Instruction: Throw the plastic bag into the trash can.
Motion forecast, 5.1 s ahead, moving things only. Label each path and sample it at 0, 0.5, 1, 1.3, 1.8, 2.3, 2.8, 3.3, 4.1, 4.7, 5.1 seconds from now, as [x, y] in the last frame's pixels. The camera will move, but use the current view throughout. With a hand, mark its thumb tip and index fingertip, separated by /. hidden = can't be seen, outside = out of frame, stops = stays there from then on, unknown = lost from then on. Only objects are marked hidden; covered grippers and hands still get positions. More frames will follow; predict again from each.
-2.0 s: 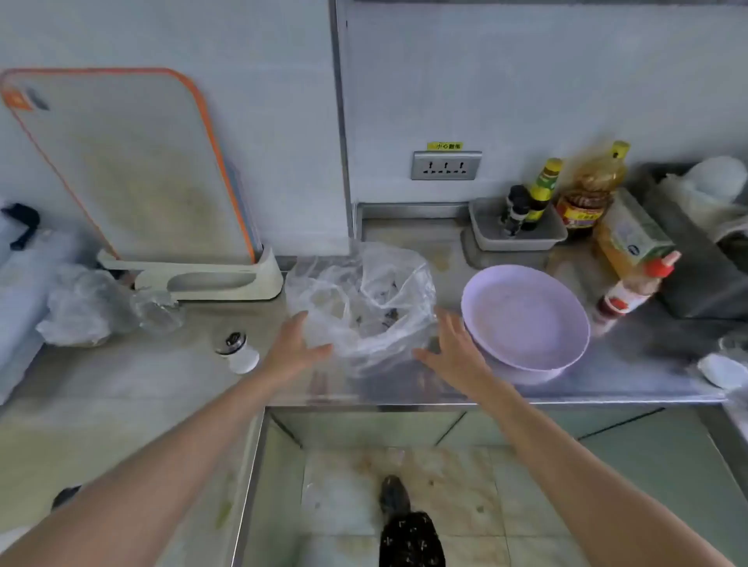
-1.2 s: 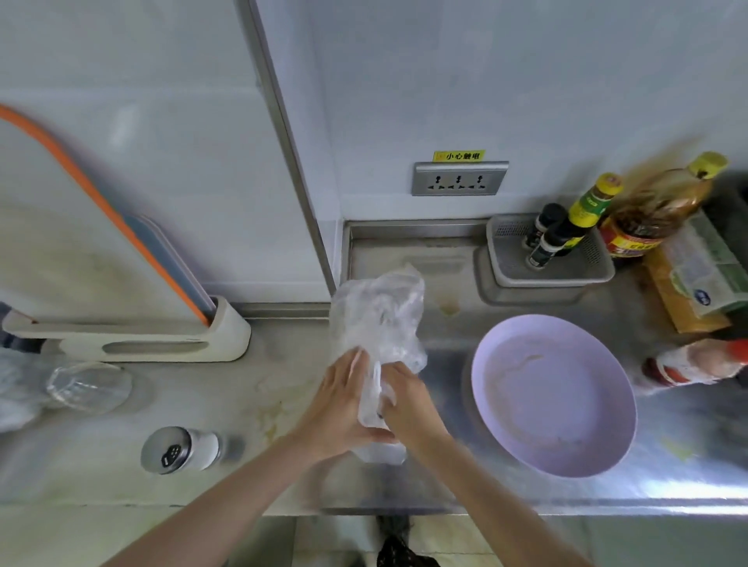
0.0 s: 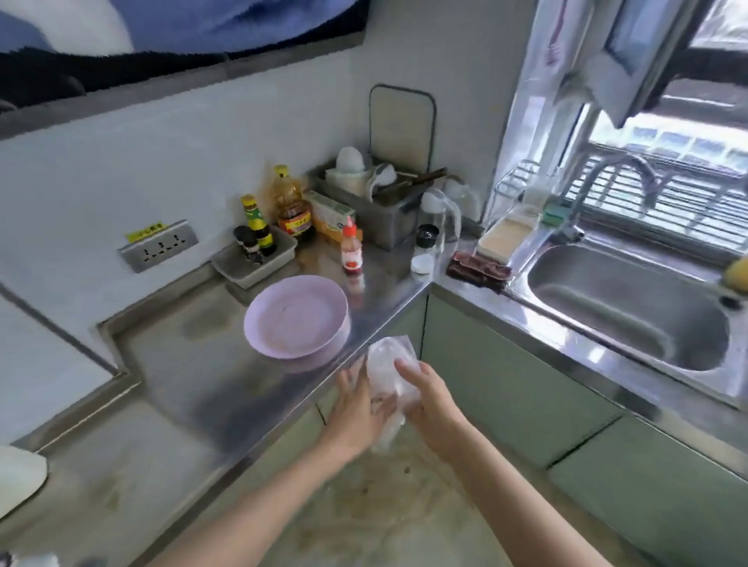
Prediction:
clear plastic bag: [390, 380] outside outside outside hidden hidden hidden hidden hidden hidden outside
white plastic bag: outside outside outside outside outside outside outside outside outside [357, 501] [651, 525]
left hand: [400, 391]/[376, 352] outside outside outside [728, 555]/[714, 530] outside/[328, 560] outside outside outside [349, 515]/[331, 447] [655, 523]/[632, 504]
right hand: [390, 369]/[387, 363] outside outside outside outside [425, 516]/[415, 493] outside outside outside [363, 507]/[350, 476] [720, 563]/[686, 505]

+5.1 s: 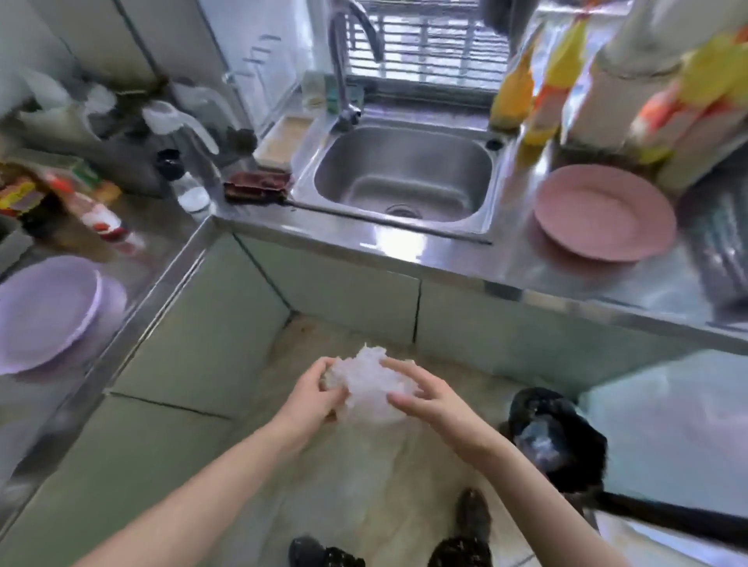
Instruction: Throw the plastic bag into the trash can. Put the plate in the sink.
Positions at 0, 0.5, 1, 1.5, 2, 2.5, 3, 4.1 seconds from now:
white plastic bag: [368, 383] [582, 403] [571, 427] [585, 414] [585, 414] hidden hidden hidden
pink plate: [604, 212] [604, 212] [604, 212] [604, 212] [593, 180] [430, 164] [385, 170] [366, 182]
left hand: [362, 382]/[352, 372] [592, 404]/[580, 387] [544, 387]/[543, 374] [598, 267]/[593, 262] [520, 213]/[503, 212] [384, 194]/[380, 185] [351, 181]/[341, 189] [286, 201]/[273, 202]
right hand: [382, 400]/[377, 356] [578, 401]/[577, 380] [590, 424]/[596, 415] [659, 250]/[649, 261] [636, 231]/[636, 224] [481, 180]/[478, 179] [420, 182]/[417, 179] [350, 171]/[345, 170]

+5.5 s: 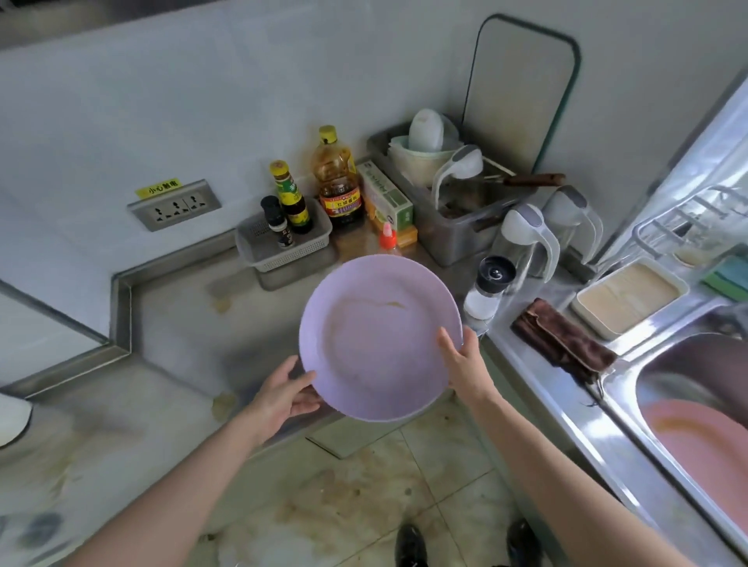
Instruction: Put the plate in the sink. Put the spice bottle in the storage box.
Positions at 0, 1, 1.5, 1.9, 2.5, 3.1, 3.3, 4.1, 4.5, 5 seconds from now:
purple plate: [381, 337] outside [742, 495] [697, 474] [712, 453] [712, 453] [712, 453] hidden hidden hidden
salt grinder with black top: [489, 288] [489, 288] [489, 288] [489, 288] [489, 288] [490, 282] [488, 279] [392, 234] [364, 217] [368, 215]
red-capped sauce bottle: [388, 236] [388, 236] [388, 236] [388, 236] [388, 236] [388, 236] [388, 260] [294, 222] [294, 209] [302, 218]
left hand: [317, 373]/[303, 355] [689, 448]/[647, 405] [693, 464]/[627, 393] [693, 461]/[626, 389] [573, 406]/[549, 379] [380, 330]/[359, 312] [398, 270]/[374, 249] [313, 218]/[300, 216] [309, 206]/[296, 202] [312, 218]/[299, 209]
right hand: [439, 327]/[447, 325] outside outside outside [683, 391]/[664, 378] [471, 286]/[498, 274] [473, 281]/[498, 272] [384, 248]/[399, 231] [359, 232]/[371, 213] [362, 233]/[375, 220]

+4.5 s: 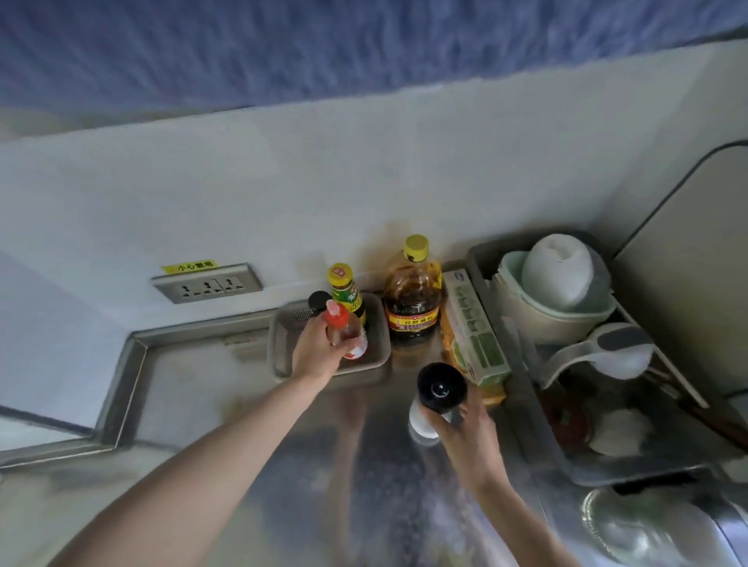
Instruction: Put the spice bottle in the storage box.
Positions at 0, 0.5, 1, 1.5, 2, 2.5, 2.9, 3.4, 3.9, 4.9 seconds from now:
salt grinder with black top: [436, 397] [443, 402] [420, 403] [413, 403] [409, 425] [266, 442] [244, 400] [277, 399] stops
red-capped sauce bottle: [345, 329] [353, 334] [348, 339] [348, 339] [350, 386] [347, 410] [345, 431] stops
gray plastic storage basket: [316, 339] [316, 339] [327, 342] [332, 339] [332, 384] [314, 441] [320, 435] stops
left hand: [365, 339]/[350, 324] [366, 345]/[352, 323] [312, 379]/[308, 349] [292, 371]/[285, 372] [285, 433]/[278, 418] [266, 469]/[251, 417] [262, 431]/[252, 385] [287, 424]/[275, 380] [235, 469]/[228, 430] outside
right hand: [422, 411]/[447, 374] [427, 413]/[450, 387] [400, 416]/[431, 380] [392, 414]/[423, 384] [388, 438]/[418, 399] [247, 454]/[279, 408] [225, 416]/[254, 372] [314, 404]/[314, 369] [302, 456]/[300, 425] outside

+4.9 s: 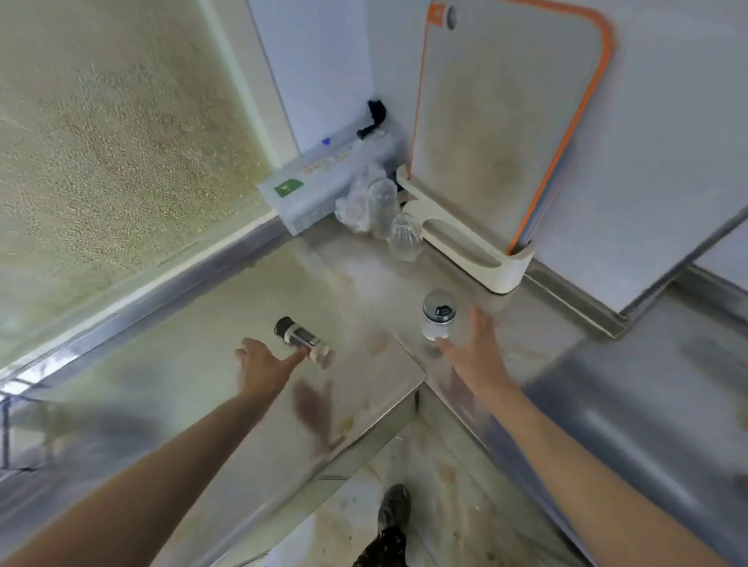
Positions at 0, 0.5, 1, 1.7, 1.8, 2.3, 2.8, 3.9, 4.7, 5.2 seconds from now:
small black-capped spice bottle: [303, 340] [304, 341] [411, 308] outside outside outside outside hidden outside outside
white shaker with metal lid: [438, 318] [433, 311] [532, 364] outside outside outside outside outside outside outside
left hand: [304, 347]/[261, 348] [303, 327]/[287, 348] [418, 310]/[414, 306] outside outside outside outside outside outside outside
right hand: [435, 341]/[460, 309] [418, 311]/[443, 286] [524, 358]/[558, 342] outside outside outside outside outside outside outside

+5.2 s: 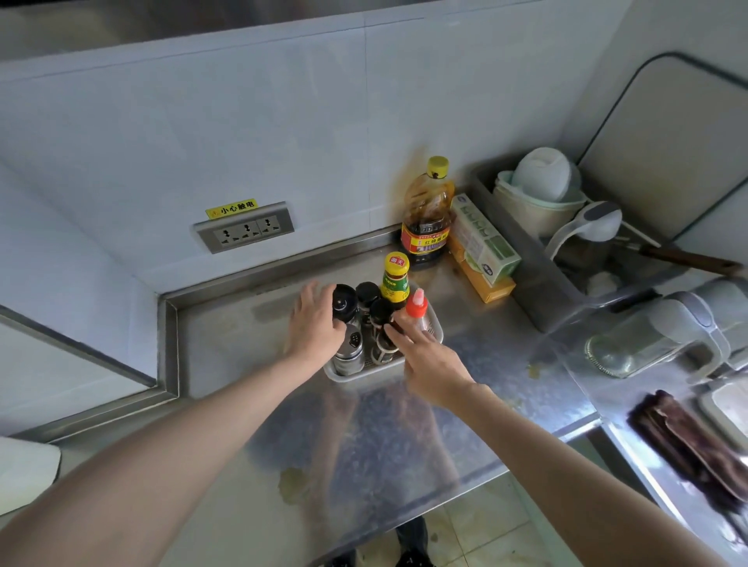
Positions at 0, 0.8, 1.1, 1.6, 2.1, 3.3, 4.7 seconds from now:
salt grinder with black top: [342, 304] [341, 307] [341, 307] [341, 307] [342, 307] [338, 258] [334, 245]
red-capped sauce bottle: [415, 313] [414, 320] [407, 324] [408, 326] [407, 329] [399, 269] [392, 259]
small black-capped spice bottle: [383, 343] [384, 341] [384, 341] [384, 341] [383, 346] [377, 288] [370, 275]
white shaker with metal lid: [348, 353] [348, 353] [348, 353] [348, 353] [349, 348] [346, 292] [344, 280]
gray plastic storage basket: [381, 344] [381, 344] [381, 344] [382, 340] [381, 342] [375, 291] [369, 282]
left hand: [333, 319]/[332, 284] [366, 342]/[352, 347] [363, 325]/[346, 344] [336, 310]/[337, 320] [332, 311]/[342, 323] [337, 322]/[333, 314] [385, 343]/[366, 324]
right hand: [409, 356]/[385, 322] [405, 312]/[417, 308] [402, 328]/[412, 305] [414, 293]/[403, 309] [408, 296]/[397, 303] [428, 284]/[421, 280] [411, 330]/[417, 320]

